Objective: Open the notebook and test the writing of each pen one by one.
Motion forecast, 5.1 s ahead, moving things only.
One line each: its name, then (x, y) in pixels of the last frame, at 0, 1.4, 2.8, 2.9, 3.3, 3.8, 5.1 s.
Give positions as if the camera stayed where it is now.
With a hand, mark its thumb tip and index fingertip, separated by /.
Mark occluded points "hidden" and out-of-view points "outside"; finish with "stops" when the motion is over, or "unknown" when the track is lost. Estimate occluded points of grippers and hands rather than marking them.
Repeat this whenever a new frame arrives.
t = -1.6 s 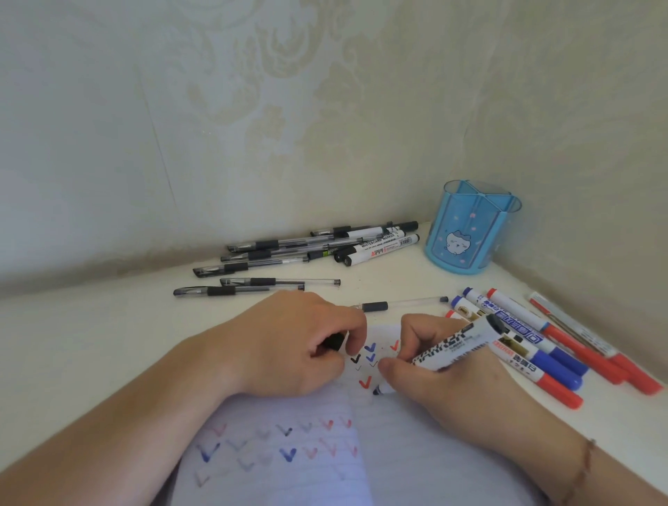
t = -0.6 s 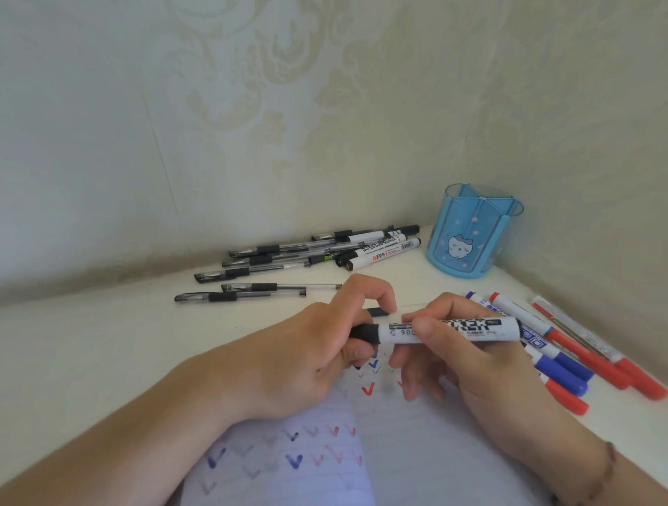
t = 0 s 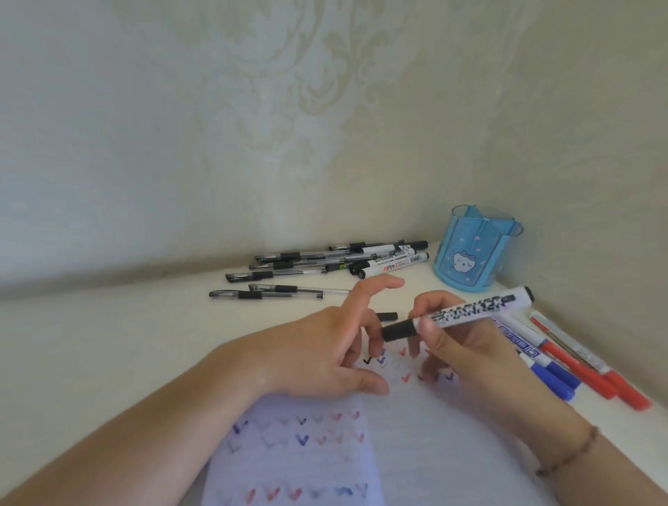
white marker with red logo and white cap: (394, 265) hidden (384, 275) (386, 280) (438, 303) (459, 344) (486, 360)
left hand: (391, 382)/(405, 286) outside (331, 336)/(337, 340) (338, 331)/(343, 336) (419, 320)/(388, 296) (419, 339)/(414, 351) (427, 348)/(419, 354)
right hand: (415, 319)/(414, 323) outside (404, 263)/(383, 254) (396, 269)/(385, 261) (422, 308)/(438, 301) (426, 325)/(448, 340) (429, 341)/(439, 357)

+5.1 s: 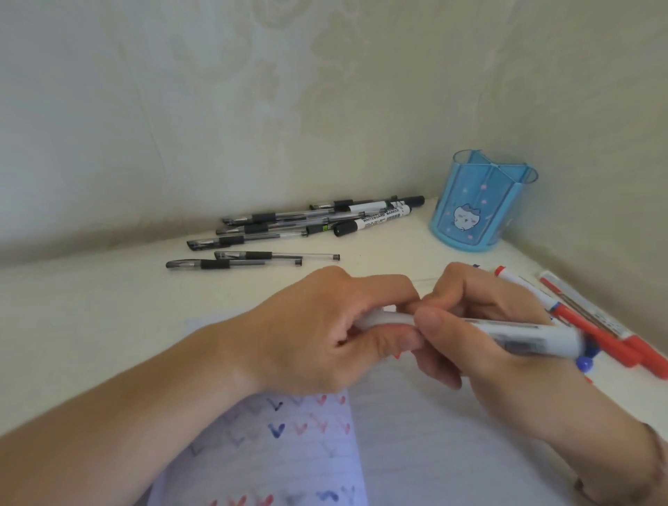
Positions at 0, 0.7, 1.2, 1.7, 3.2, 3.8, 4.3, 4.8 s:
white marker with red logo and white cap: (496, 335) (466, 323) (512, 293) (490, 302) hidden hidden hidden hidden
whiteboard marker with barcode and black cap: (372, 219) (372, 219) (372, 219) (372, 219) (372, 219) (381, 235) (418, 255) (468, 328)
left hand: (422, 324)/(412, 331) (365, 301)/(390, 294) (384, 305)/(402, 267) (409, 297)/(427, 251) (369, 284)/(352, 279) (372, 267)/(358, 263) (397, 266)/(392, 260) (428, 330)/(405, 331)
right hand: (424, 317)/(437, 335) (400, 325)/(437, 347) (428, 282)/(487, 316) (443, 285)/(449, 306) (403, 237)/(388, 221) (375, 238)/(371, 230) (460, 229)/(450, 234) (422, 321)/(459, 331)

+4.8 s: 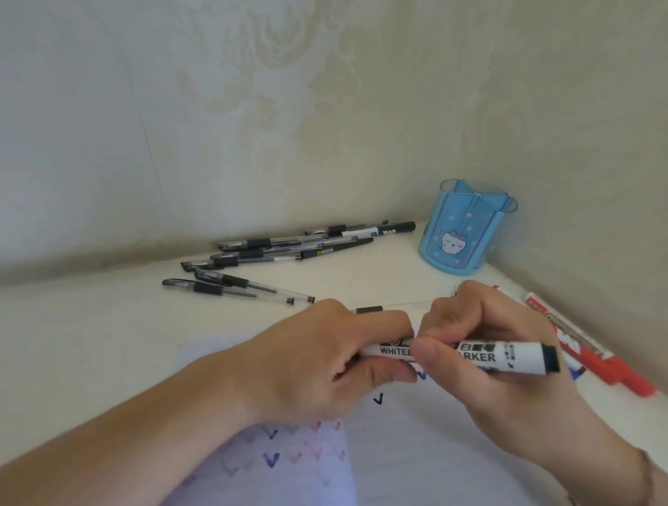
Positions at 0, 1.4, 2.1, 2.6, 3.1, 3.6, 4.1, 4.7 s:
whiteboard marker with barcode and black cap: (459, 354) (509, 312) (477, 339) (490, 308) (522, 310) hidden hidden hidden
white marker with black patterned band and black cap: (369, 232) (369, 232) (369, 232) (369, 232) (369, 232) (369, 232) (365, 238) (451, 278)
left hand: (420, 354)/(398, 355) (380, 311)/(382, 285) (402, 305)/(384, 344) (370, 273)/(387, 284) (361, 312)/(348, 286) (353, 312)/(342, 282) (351, 312)/(341, 283) (381, 284)/(375, 274)
right hand: (417, 347)/(450, 356) (460, 303)/(452, 313) (444, 317)/(431, 346) (419, 310)/(420, 294) (521, 318)/(536, 317) (401, 243)/(381, 229) (397, 230)/(387, 225) (430, 291)/(440, 284)

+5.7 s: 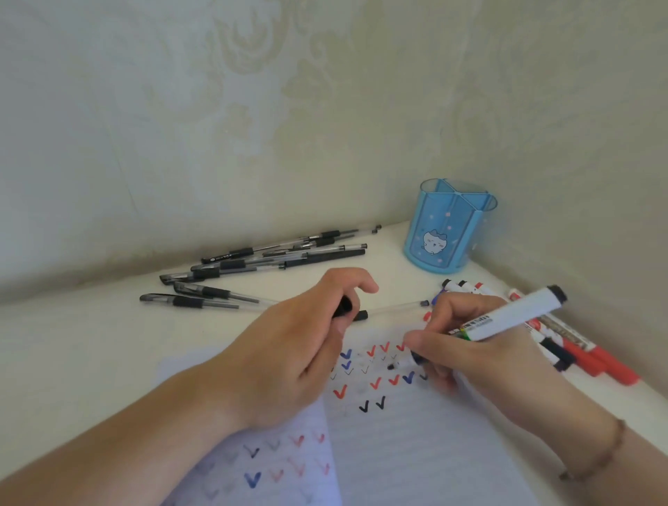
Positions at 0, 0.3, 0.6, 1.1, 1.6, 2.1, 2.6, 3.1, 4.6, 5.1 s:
white marker with black patterned band and black cap: (483, 327) (464, 338) (461, 341) (491, 314) (480, 315) (459, 321) (490, 351) (425, 294) hidden hidden
left hand: (349, 317)/(379, 287) (367, 331)/(371, 284) (367, 334)/(355, 303) (367, 328)/(368, 309) (370, 316)/(375, 295) (377, 326)/(385, 307) (392, 328)/(413, 323) (327, 289)/(330, 240) outside (311, 336)/(292, 305)
right hand: (396, 337)/(432, 357) (396, 348)/(429, 373) (397, 356)/(427, 376) (445, 307)/(432, 311) (444, 313)/(436, 316) (437, 323)/(430, 323) (452, 323)/(465, 352) (400, 311)/(387, 309) unknown

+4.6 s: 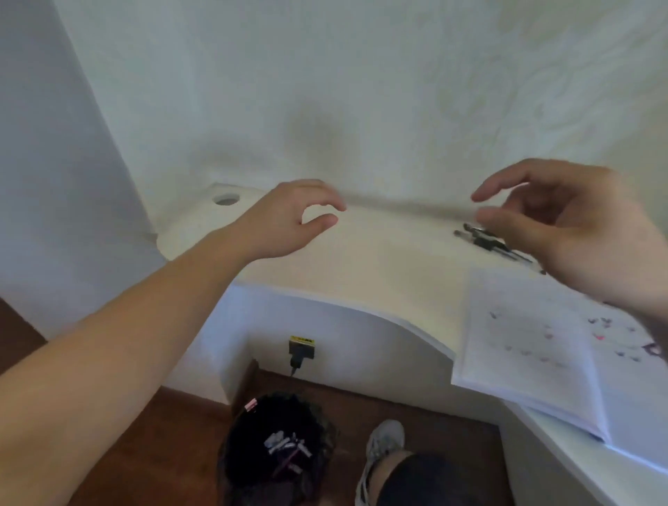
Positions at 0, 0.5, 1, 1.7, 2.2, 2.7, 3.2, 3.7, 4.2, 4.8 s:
left hand: (334, 215)/(342, 208) (597, 290)/(578, 269) (552, 242)/(550, 243) (590, 233)/(573, 216) outside/(655, 312) outside (613, 297)/(642, 300) (618, 315)/(636, 299) (640, 304)/(644, 294) (648, 312)/(648, 305)
right hand: (473, 211)/(474, 206) outside (624, 259)/(618, 241) outside outside outside (656, 327)/outside (653, 339)/outside outside outside

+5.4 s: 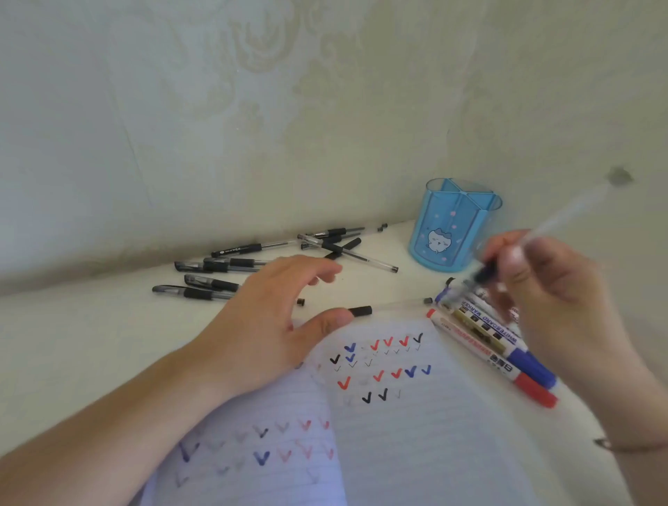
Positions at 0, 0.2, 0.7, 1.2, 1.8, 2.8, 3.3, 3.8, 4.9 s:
frosted gel pen with black grip and cap: (538, 235) (510, 286) hidden hidden hidden hidden hidden hidden hidden
clear capless pen with black grip: (383, 308) (383, 308) (383, 308) (488, 325) (474, 328) (400, 279) outside hidden hidden
left hand: (352, 313)/(346, 272) (328, 314)/(323, 294) (326, 316)/(330, 298) (321, 310)/(322, 271) (322, 313)/(326, 286) (289, 278)/(294, 277) unknown
right hand: (503, 241)/(476, 269) (494, 298)/(524, 320) (407, 312)/(410, 307) (485, 275)/(473, 281) (412, 370)/(428, 364) (390, 321)/(383, 316) unknown

